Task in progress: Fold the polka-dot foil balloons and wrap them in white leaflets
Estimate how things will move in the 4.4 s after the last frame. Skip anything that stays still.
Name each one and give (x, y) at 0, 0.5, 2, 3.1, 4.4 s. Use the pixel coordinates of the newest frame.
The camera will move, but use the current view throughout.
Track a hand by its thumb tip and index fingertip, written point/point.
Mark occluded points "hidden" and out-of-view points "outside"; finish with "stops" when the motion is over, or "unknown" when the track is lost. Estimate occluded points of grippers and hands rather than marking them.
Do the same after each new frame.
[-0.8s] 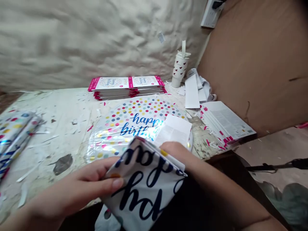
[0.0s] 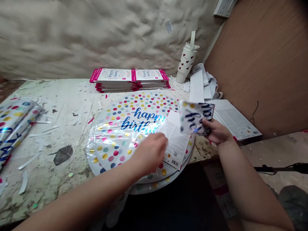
polka-dot foil balloon: (195, 117) (177, 125) (174, 139) (151, 117) hidden
white leaflet with pink trim: (175, 140) (153, 157) (153, 167) (150, 123) (150, 176)
left hand: (169, 144)/(170, 139) (152, 159)/(155, 159) (166, 145)/(163, 146) unknown
right hand: (197, 121)/(193, 120) (181, 126)/(182, 124) (169, 134)/(174, 131) (166, 128)/(165, 116) (148, 153)/(143, 154)

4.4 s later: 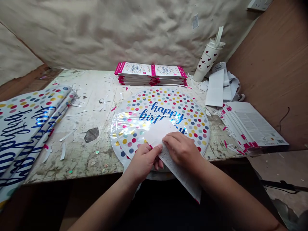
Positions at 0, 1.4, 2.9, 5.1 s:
white leaflet with pink trim: (174, 159) (162, 131) (165, 129) (170, 69)
left hand: (165, 145)/(164, 162) (156, 158)/(160, 155) (154, 159)/(155, 166) (159, 155)/(164, 149)
right hand: (167, 142)/(161, 143) (172, 158)/(164, 151) (173, 152)/(165, 144) (168, 73)/(169, 76)

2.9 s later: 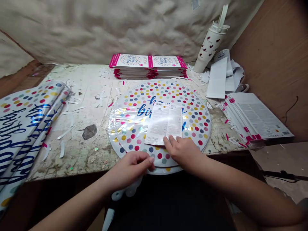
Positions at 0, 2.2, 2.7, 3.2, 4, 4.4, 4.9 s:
white leaflet with pink trim: (164, 124) (169, 61) stops
polka-dot foil balloon: (160, 114) (160, 114) (160, 114) (160, 114) (163, 120) (165, 124) (166, 123)
left hand: (153, 155)/(154, 161) (158, 150)/(163, 145) (161, 154)/(167, 150) (160, 162)/(165, 159) (138, 156)/(139, 156) (139, 155)/(145, 155) (148, 170)/(138, 156)
right hand: (172, 147)/(164, 139) (167, 64)/(168, 68) (186, 55)/(187, 56) (180, 67)/(179, 68) (174, 148)/(173, 148) (153, 160)/(155, 152) (160, 152)/(157, 149)

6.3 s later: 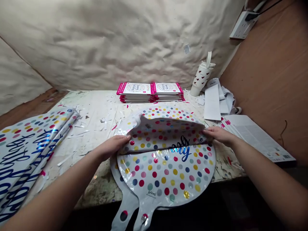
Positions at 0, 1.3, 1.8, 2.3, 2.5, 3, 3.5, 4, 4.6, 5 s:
polka-dot foil balloon: (166, 132) (158, 136) (157, 134) (144, 128) (141, 128) (141, 126) (160, 127) (157, 149) (148, 145) (148, 147)
left hand: (132, 139)/(134, 147) (140, 158)/(140, 143) (178, 160)/(171, 141) (157, 197)/(156, 192) (116, 162)/(125, 154) (138, 163)/(137, 151) (135, 153)/(153, 160) (152, 172)/(153, 170) (145, 172)/(146, 168) (151, 173)/(152, 169)
right hand: (202, 134)/(202, 139) (182, 148)/(186, 134) (190, 130)/(202, 124) (123, 163)/(122, 145) (129, 161)/(122, 146) (141, 136)/(137, 137) (163, 156)/(153, 151) (187, 155)/(183, 136) (174, 138)/(169, 137) (166, 160)/(157, 152)

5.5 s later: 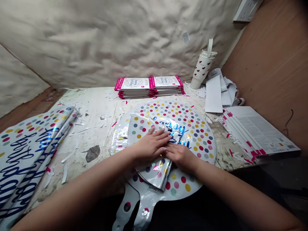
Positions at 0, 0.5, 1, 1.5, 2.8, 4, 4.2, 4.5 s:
polka-dot foil balloon: (149, 148) (148, 150) (149, 148) (162, 137) (152, 145) (152, 145) (153, 148) (148, 148)
left hand: (165, 149)/(172, 138) (127, 116)/(126, 114) (136, 114)/(141, 121) (157, 131)/(160, 129) (172, 138)/(176, 126) (166, 137)/(168, 126) (163, 141)/(165, 128) (166, 150)/(172, 135)
right hand: (165, 155)/(160, 152) (173, 159)/(159, 150) (169, 153)/(158, 148) (188, 129)/(183, 125) (175, 149)/(172, 137) (180, 151)/(175, 150) (184, 152)/(175, 143) (186, 152)/(180, 137)

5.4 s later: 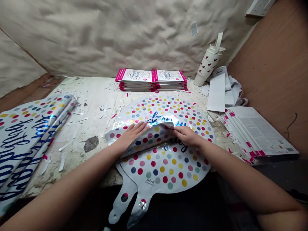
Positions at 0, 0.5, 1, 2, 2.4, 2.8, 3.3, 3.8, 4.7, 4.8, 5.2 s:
polka-dot foil balloon: (144, 135) (139, 133) (139, 136) (166, 135) (163, 133) (166, 126) (167, 129) (181, 170) (193, 127) (191, 128) (195, 142)
white leaflet with pink trim: (265, 130) (265, 130) (265, 130) (265, 130) (265, 130) (265, 130) (265, 127) (177, 125) (166, 155) (168, 160) (164, 171)
left hand: (146, 141)/(150, 127) (149, 159)/(146, 139) (150, 164)/(148, 142) (156, 143)/(154, 150) (156, 131)/(153, 136) (164, 138)/(161, 140) (163, 134)/(166, 135) (165, 168)/(170, 162) (161, 181)/(157, 188) (166, 165)/(165, 168) (179, 151)/(178, 148)
right hand: (170, 131)/(170, 138) (162, 123)/(163, 124) (165, 140)/(158, 132) (177, 139)/(174, 143) (166, 139)/(167, 127) (169, 138)/(170, 124) (290, 153)/(274, 142) (182, 152)/(170, 143) (196, 130)/(196, 128) (194, 132)/(194, 129) (199, 145)/(198, 144)

